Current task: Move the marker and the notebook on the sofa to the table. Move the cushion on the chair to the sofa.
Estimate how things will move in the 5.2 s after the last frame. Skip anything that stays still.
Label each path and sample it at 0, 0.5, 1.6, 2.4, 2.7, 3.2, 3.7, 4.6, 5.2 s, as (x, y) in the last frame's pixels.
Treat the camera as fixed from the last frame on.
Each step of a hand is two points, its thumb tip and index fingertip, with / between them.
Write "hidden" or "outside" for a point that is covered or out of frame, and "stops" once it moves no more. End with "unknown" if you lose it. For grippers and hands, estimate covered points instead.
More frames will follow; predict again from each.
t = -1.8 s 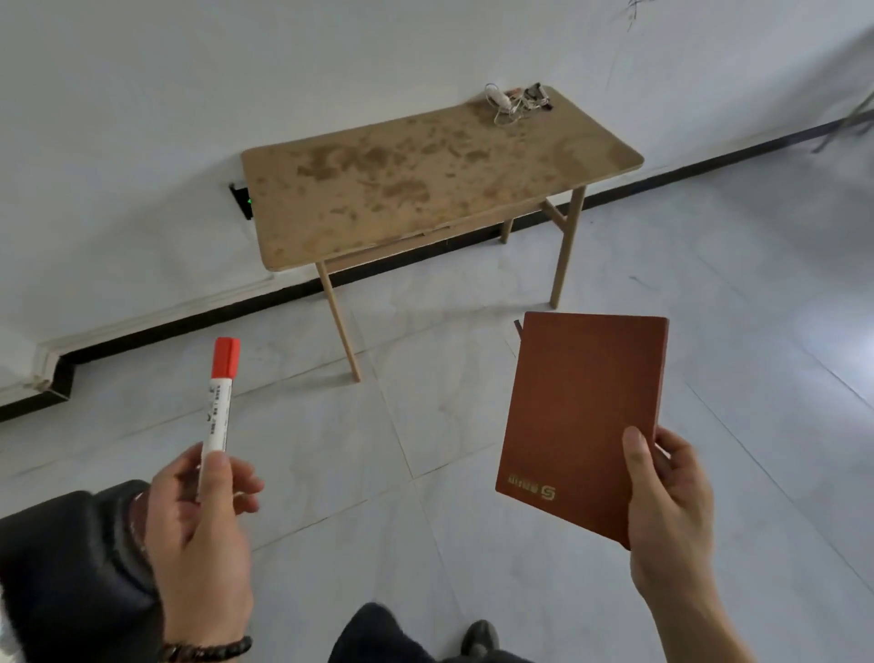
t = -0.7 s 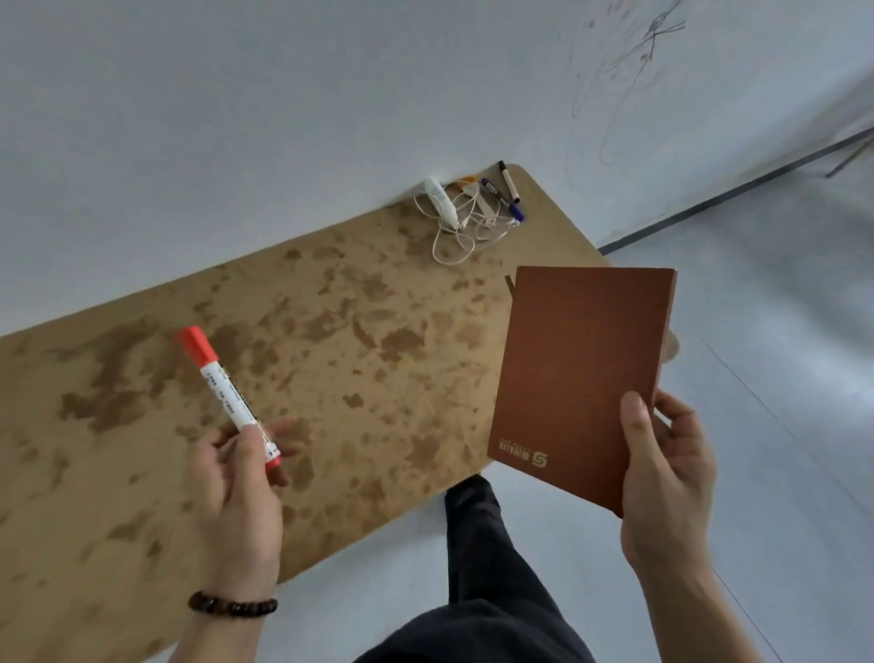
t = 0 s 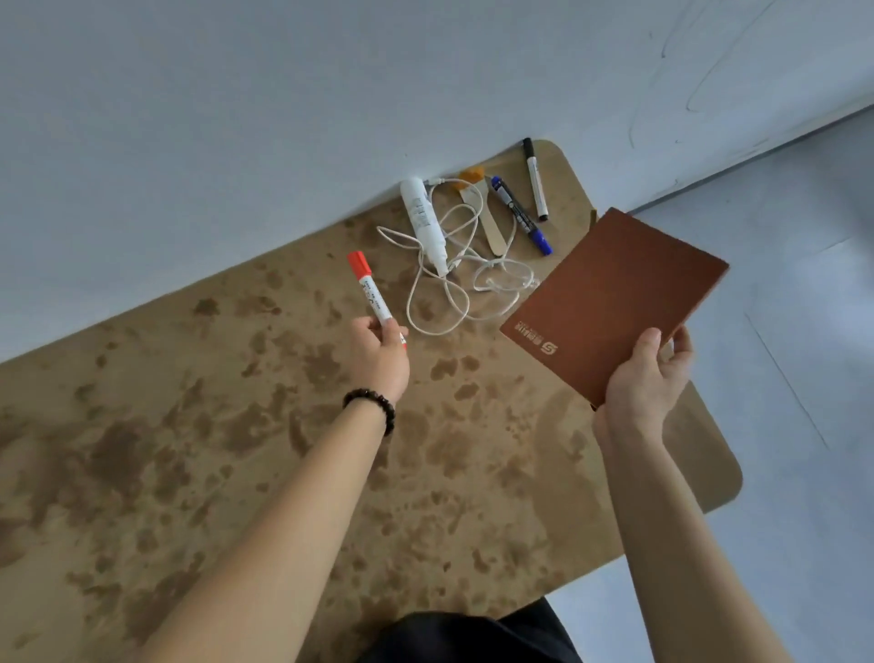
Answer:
white marker with red cap: (377, 299) (406, 255) (411, 257) (412, 278) (412, 278) hidden hidden hidden hidden
brown notebook: (615, 301) (574, 299) (552, 281) (560, 287) (560, 287) hidden hidden hidden hidden
left hand: (383, 318)/(385, 324) (419, 276)/(408, 280) (425, 291)/(391, 270) outside outside outside unknown
right hand: (660, 334)/(673, 326) (583, 324)/(613, 325) (538, 328)/(561, 328) (489, 594)/(498, 501) outside outside outside unknown

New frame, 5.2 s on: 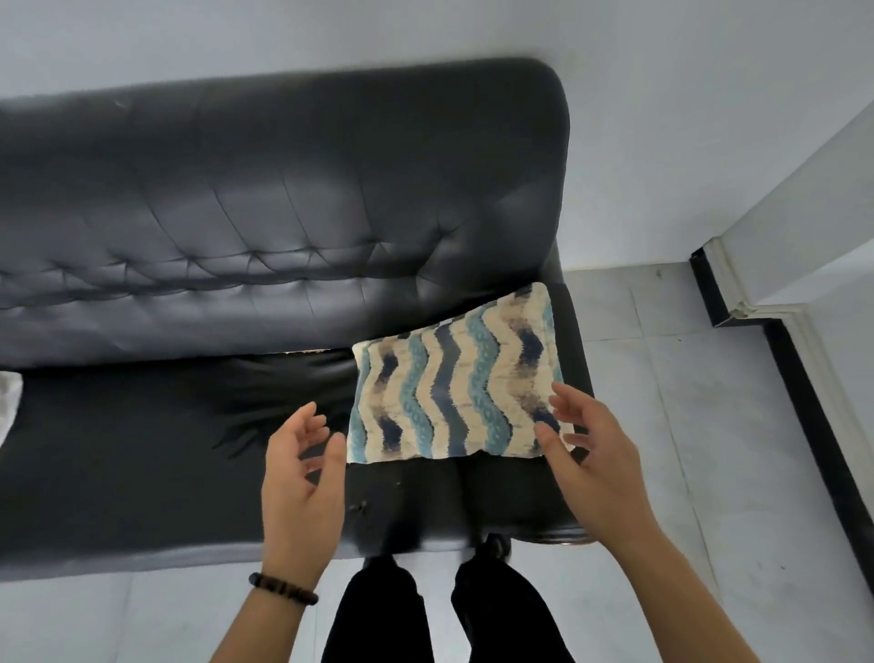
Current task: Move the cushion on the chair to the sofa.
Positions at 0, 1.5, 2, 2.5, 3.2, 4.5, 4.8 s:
blue and cream wavy-striped cushion: (457, 383) (289, 325) (277, 334) (290, 346) (292, 336) (309, 339) (309, 339)
left hand: (337, 438)/(317, 407) (234, 355)/(231, 358) (210, 331)/(171, 327) (215, 340)/(197, 323) (215, 343)/(203, 335) outside unknown
right hand: (534, 425)/(548, 388) (331, 369)/(344, 368) (314, 352)/(353, 325) (341, 341)/(369, 317) (343, 353)/(353, 346) outside outside

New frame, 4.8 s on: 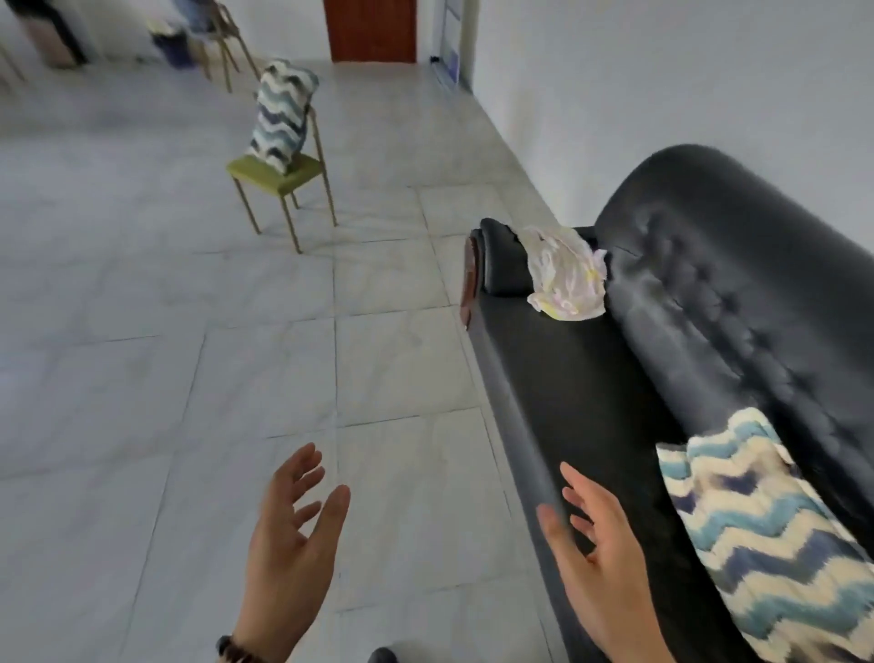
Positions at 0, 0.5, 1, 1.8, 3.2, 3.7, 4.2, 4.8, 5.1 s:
blue and cream wavy-striped cushion: (281, 115) (281, 115) (281, 115) (281, 115) (285, 110) (275, 92) (274, 73) (314, 81) (338, 114)
left hand: (343, 492)/(322, 449) (175, 338)/(149, 302) (165, 155)/(146, 131) (191, 58)/(183, 46) (263, 72)/(257, 84) (249, 47)/(251, 67) (261, 25)/(263, 40) (283, 16)/(289, 23) (308, 43)/(316, 48)
right hand: (541, 508)/(559, 465) (334, 308)/(354, 281) (281, 139)/(290, 121) (263, 60)/(273, 54) (267, 72)/(291, 65) (260, 52)/(273, 48) (248, 12)/(268, 12) (261, 42)/(260, 28) (293, 73)/(308, 32)

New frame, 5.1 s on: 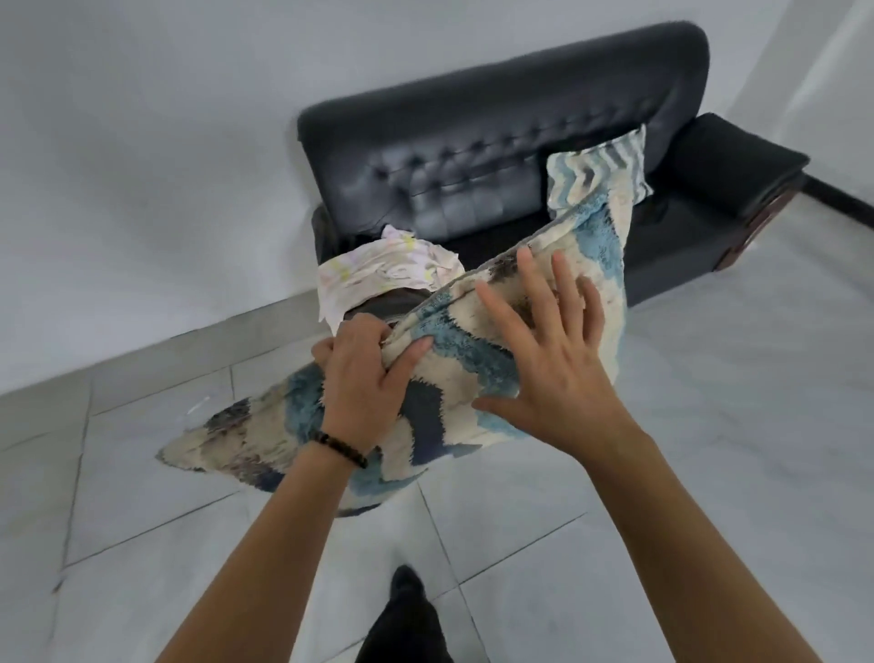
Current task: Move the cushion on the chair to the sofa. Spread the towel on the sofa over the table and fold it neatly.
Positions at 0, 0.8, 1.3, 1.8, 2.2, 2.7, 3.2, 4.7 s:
blue and cream wavy-striped cushion: (423, 383) (506, 143) (538, 130) (510, 169) (497, 181) (497, 183) (492, 177) (487, 249)
left hand: (424, 338)/(390, 347) (499, 139)/(481, 147) (522, 150)/(517, 151) (497, 168)/(487, 165) (482, 208)/(455, 202) (472, 214)/(455, 214) (482, 200)/(460, 186) (414, 291)/(406, 290)
right hand: (473, 401)/(485, 284) (540, 172)/(560, 147) (556, 157)/(562, 146) (527, 175)/(530, 161) (518, 209)/(527, 191) (524, 211)/(528, 211) (514, 194)/(530, 188) (440, 285)/(428, 270)

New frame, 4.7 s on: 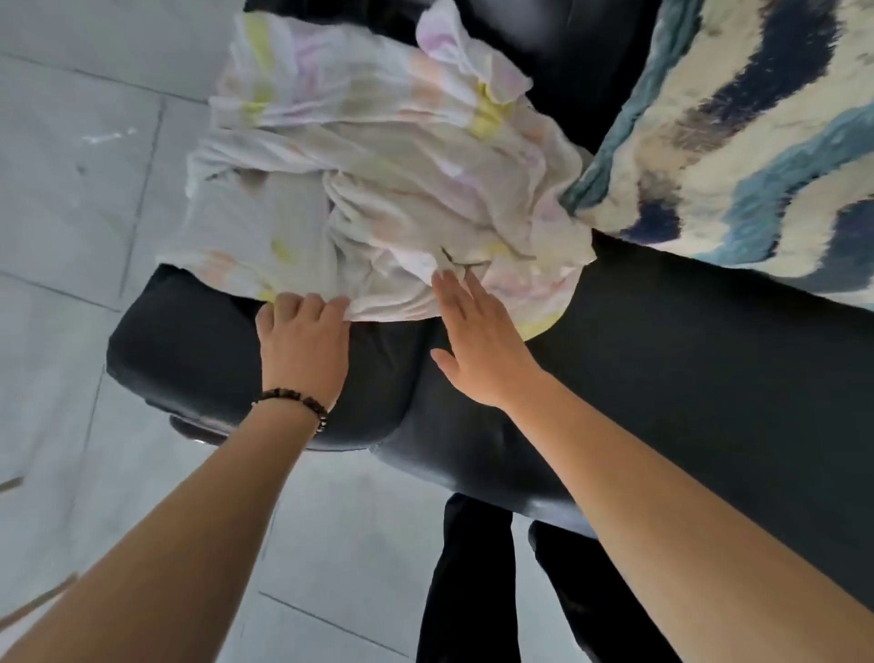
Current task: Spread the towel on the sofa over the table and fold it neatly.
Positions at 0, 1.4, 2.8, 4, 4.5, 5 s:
white towel with pastel stripes: (389, 178) (403, 593) hidden hidden hidden hidden
left hand: (340, 325)/(332, 302) outside unknown

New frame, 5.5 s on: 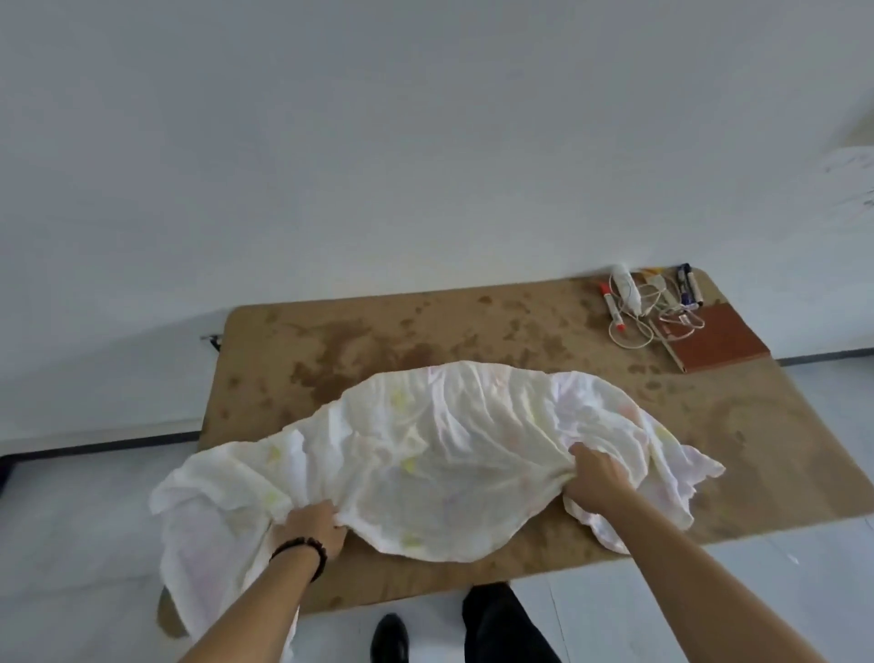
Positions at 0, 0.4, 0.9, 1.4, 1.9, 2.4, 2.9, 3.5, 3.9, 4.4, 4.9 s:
white towel with pastel stripes: (437, 458) (437, 439) (432, 386) outside (371, 237) (393, 432) (398, 444) (400, 442) (399, 433) (402, 418) (478, 395)
left hand: (347, 519)/(337, 518) (327, 503)/(310, 488) (275, 344)/(283, 334) outside (105, 136)/(110, 110) (229, 561)/(234, 549) (229, 638)/(229, 645) (286, 636)/(282, 649) (355, 581)/(347, 538) (449, 503)/(434, 477) (621, 464)/(588, 466)
right hand: (565, 473)/(568, 452) (571, 459)/(585, 456) (579, 344)/(584, 334) outside (634, 172)/(624, 153) (593, 530)/(576, 514) (512, 571)/(515, 543) (513, 593)/(512, 588) (479, 575)/(489, 530) (594, 509)/(605, 486) (625, 396)/(630, 405)

